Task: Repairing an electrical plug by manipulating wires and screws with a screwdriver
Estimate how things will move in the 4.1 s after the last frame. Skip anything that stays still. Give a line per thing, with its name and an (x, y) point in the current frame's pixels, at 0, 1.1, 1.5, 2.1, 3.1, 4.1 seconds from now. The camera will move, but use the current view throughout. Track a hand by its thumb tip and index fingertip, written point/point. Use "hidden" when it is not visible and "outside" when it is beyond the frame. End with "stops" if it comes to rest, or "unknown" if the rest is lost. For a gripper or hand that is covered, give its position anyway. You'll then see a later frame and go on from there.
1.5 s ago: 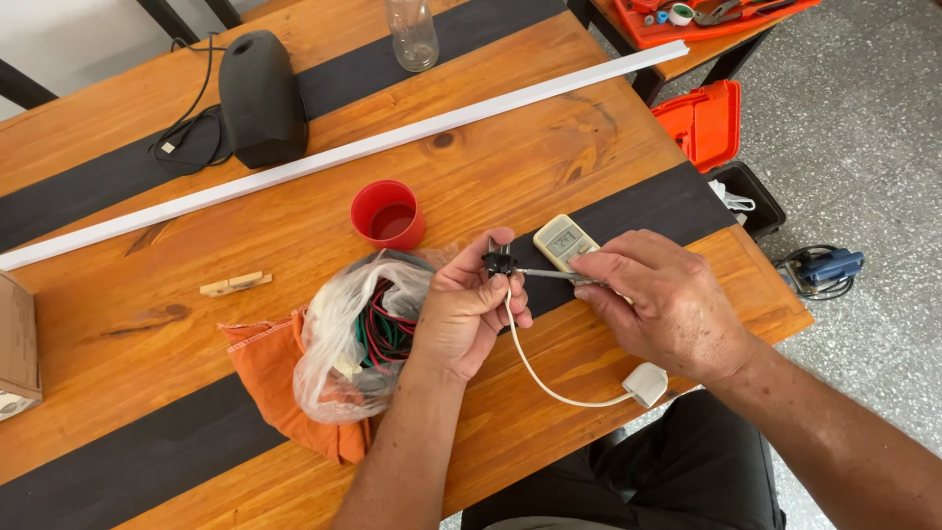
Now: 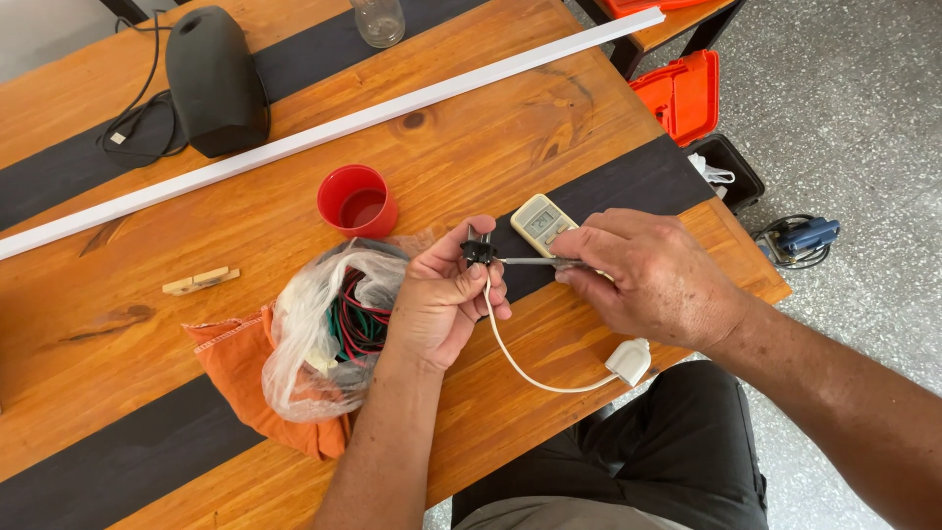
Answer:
left hand: (488, 265)/(492, 222) (485, 263)/(488, 219) (485, 265)/(489, 221) (491, 265)/(493, 223) (502, 272)/(501, 227) (466, 244)/(493, 224)
right hand: (562, 269)/(552, 254) (557, 264)/(546, 255) (557, 265)/(556, 258) (555, 270)/(553, 255) (563, 268)/(563, 293) (560, 267)/(551, 255)

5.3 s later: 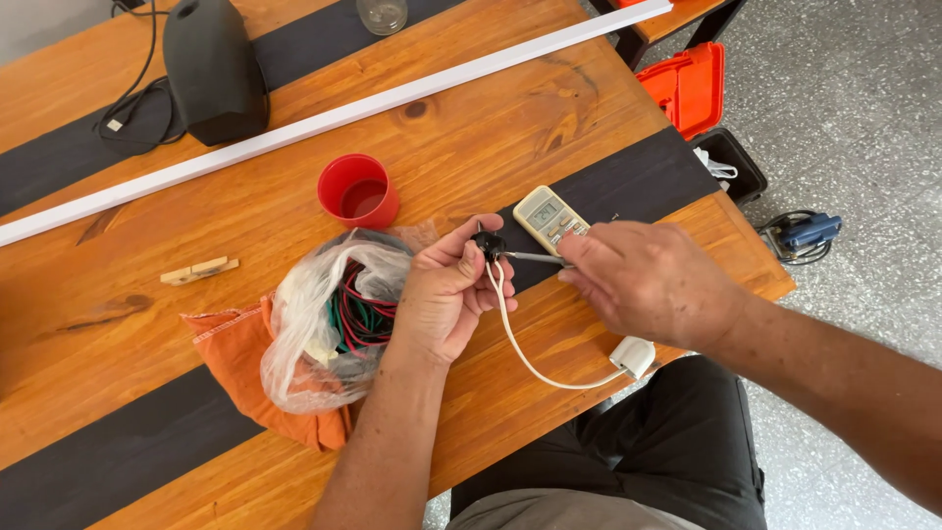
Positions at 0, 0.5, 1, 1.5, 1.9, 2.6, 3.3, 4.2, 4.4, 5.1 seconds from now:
left hand: (480, 243)/(498, 218) (483, 247)/(500, 223) (482, 243)/(500, 218) (476, 241)/(500, 221) (474, 240)/(500, 224) (472, 236)/(499, 224) (480, 240)/(502, 224) (494, 250)/(513, 237) (495, 250)/(513, 237) (482, 242)/(498, 220)
right hand: (570, 266)/(556, 245) (572, 258)/(558, 275) (571, 269)/(564, 271) (565, 260)/(551, 250) (565, 262)/(547, 262) (563, 249)/(547, 264) (557, 265)/(566, 266) (576, 269)/(567, 300) (573, 274)/(560, 299) (574, 273)/(557, 285)

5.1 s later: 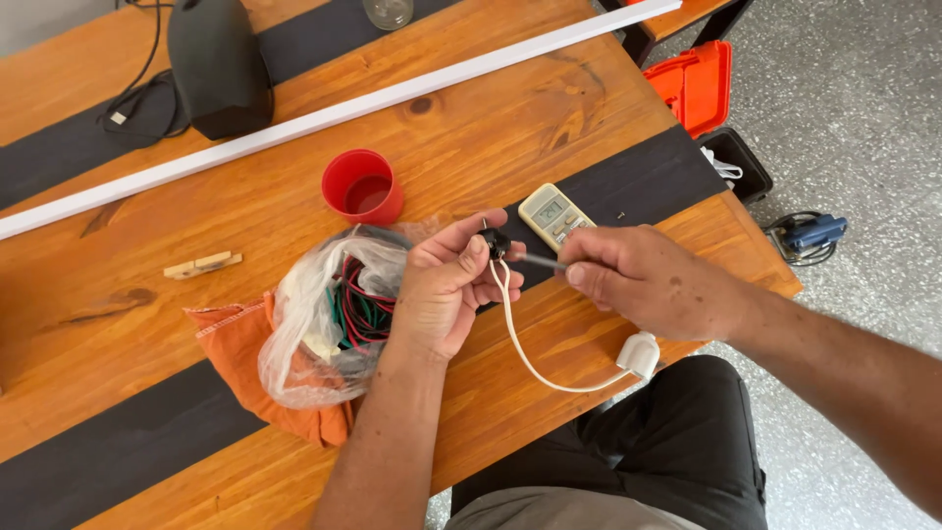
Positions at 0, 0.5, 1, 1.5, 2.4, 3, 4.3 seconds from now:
electrical plug with short white cord and socket: (495, 243) (503, 249) (504, 251) (497, 242) (426, 198) (576, 76) (846, 420)
small gray screwdriver: (552, 264) (556, 262) (562, 251) (577, 258) (669, 337) (790, 356) (879, 369)
left hand: (485, 240)/(502, 218) (494, 241)/(503, 218) (497, 243)/(502, 222) (486, 238)/(494, 217) (410, 202)/(415, 181) (646, 116)/outside (900, 457)/(893, 408)
right hand: (577, 272)/(560, 284) (510, 274)/(513, 279) (524, 270)/(519, 277) (542, 266)/(523, 267) (650, 351)/(649, 310) (697, 372)/(737, 311) (853, 452)/(788, 362)

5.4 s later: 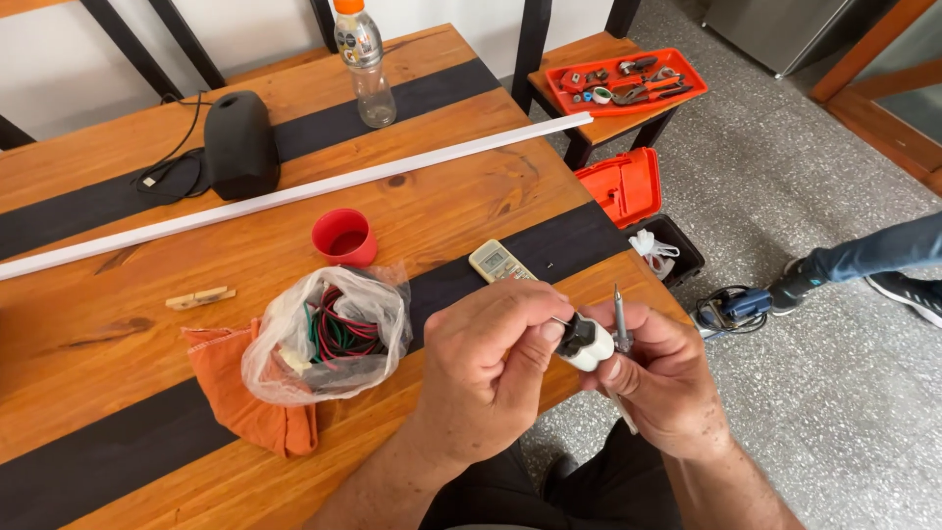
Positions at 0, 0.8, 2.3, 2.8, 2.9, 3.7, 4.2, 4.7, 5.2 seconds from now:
electrical plug with short white cord and socket: (583, 342) (598, 369) (586, 367) (560, 368) (541, 361) (432, 278) (447, 262) stops
small gray screwdriver: (621, 327) (633, 336) (618, 340) (586, 343) (577, 347) (562, 262) (547, 263) (498, 252) (460, 248)
left hand: (552, 317)/(564, 316) (573, 355)/(600, 339) (558, 355)/(575, 351) (545, 355)/(557, 355) (524, 349)/(541, 343) (408, 251)/(441, 247) (436, 233)/(461, 237) stops
right hand: (605, 368)/(590, 326) (608, 378)/(600, 347) (600, 380)/(587, 344) (567, 380)/(561, 353) (551, 377)/(551, 347) (557, 273)/(558, 262) (550, 271)/(556, 267) (487, 256)/(488, 247) (454, 251)/(459, 246)

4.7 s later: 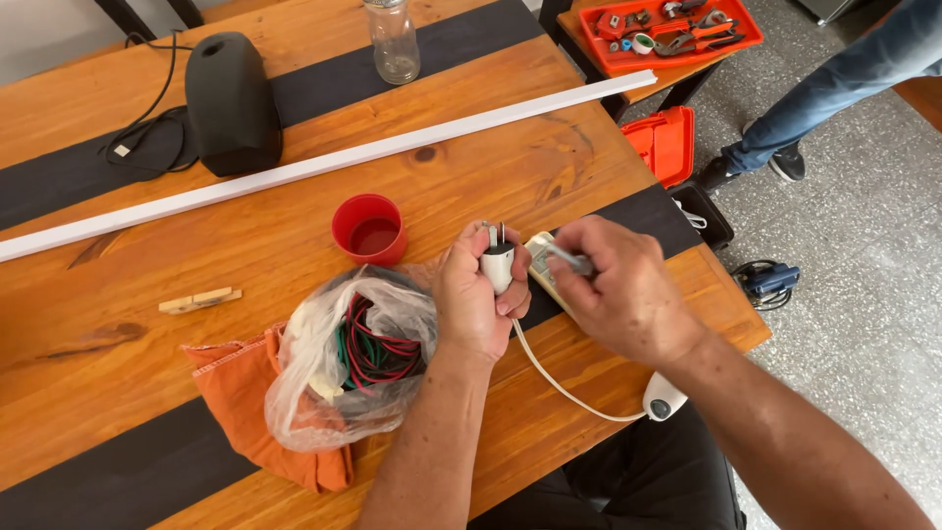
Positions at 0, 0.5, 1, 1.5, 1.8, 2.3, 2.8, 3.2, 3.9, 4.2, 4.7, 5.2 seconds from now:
electrical plug with short white cord and socket: (497, 265) (497, 267) (501, 252) (502, 243) (513, 255) (485, 260) (474, 261) (474, 262) (478, 262) stops
small gray screwdriver: (567, 259) (524, 257) (529, 252) (552, 223) (540, 251) (511, 265) (569, 269) (551, 268) (550, 269) (549, 266) (561, 274) (557, 270)
left hand: (486, 229)/(511, 232) (488, 231)/(510, 235) (490, 235)/(500, 236) (482, 221)/(488, 237) (502, 226)/(509, 239) (476, 226)/(492, 235) (463, 228)/(488, 223) (463, 226)/(489, 226) (469, 229)/(493, 227) (474, 230)/(496, 229) (480, 230)/(502, 232) (477, 233)/(502, 241)
right hand: (553, 263)/(555, 252) (517, 260)/(523, 253) (530, 264)/(517, 243) (523, 233)/(536, 232) (530, 263)/(528, 251) (505, 256)/(503, 262) (561, 272)/(558, 255) (554, 275)/(547, 257) (555, 275)/(547, 258) (558, 271)/(553, 260) (558, 280)/(554, 256) (561, 274)/(559, 275)

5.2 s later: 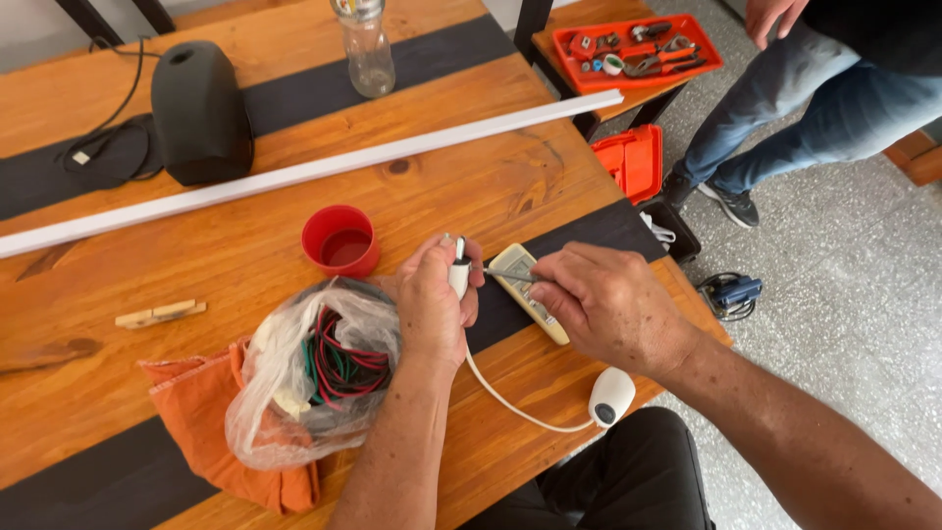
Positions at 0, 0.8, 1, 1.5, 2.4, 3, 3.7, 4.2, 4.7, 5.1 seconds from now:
right hand: (534, 282)/(531, 284) (530, 286)/(525, 276) (528, 286)/(522, 278) (528, 281)/(524, 278) (537, 277)/(541, 301) (537, 277)/(533, 290) (540, 281)/(532, 275) (539, 283)/(533, 276) (544, 287)/(534, 277) (541, 291)/(539, 285)

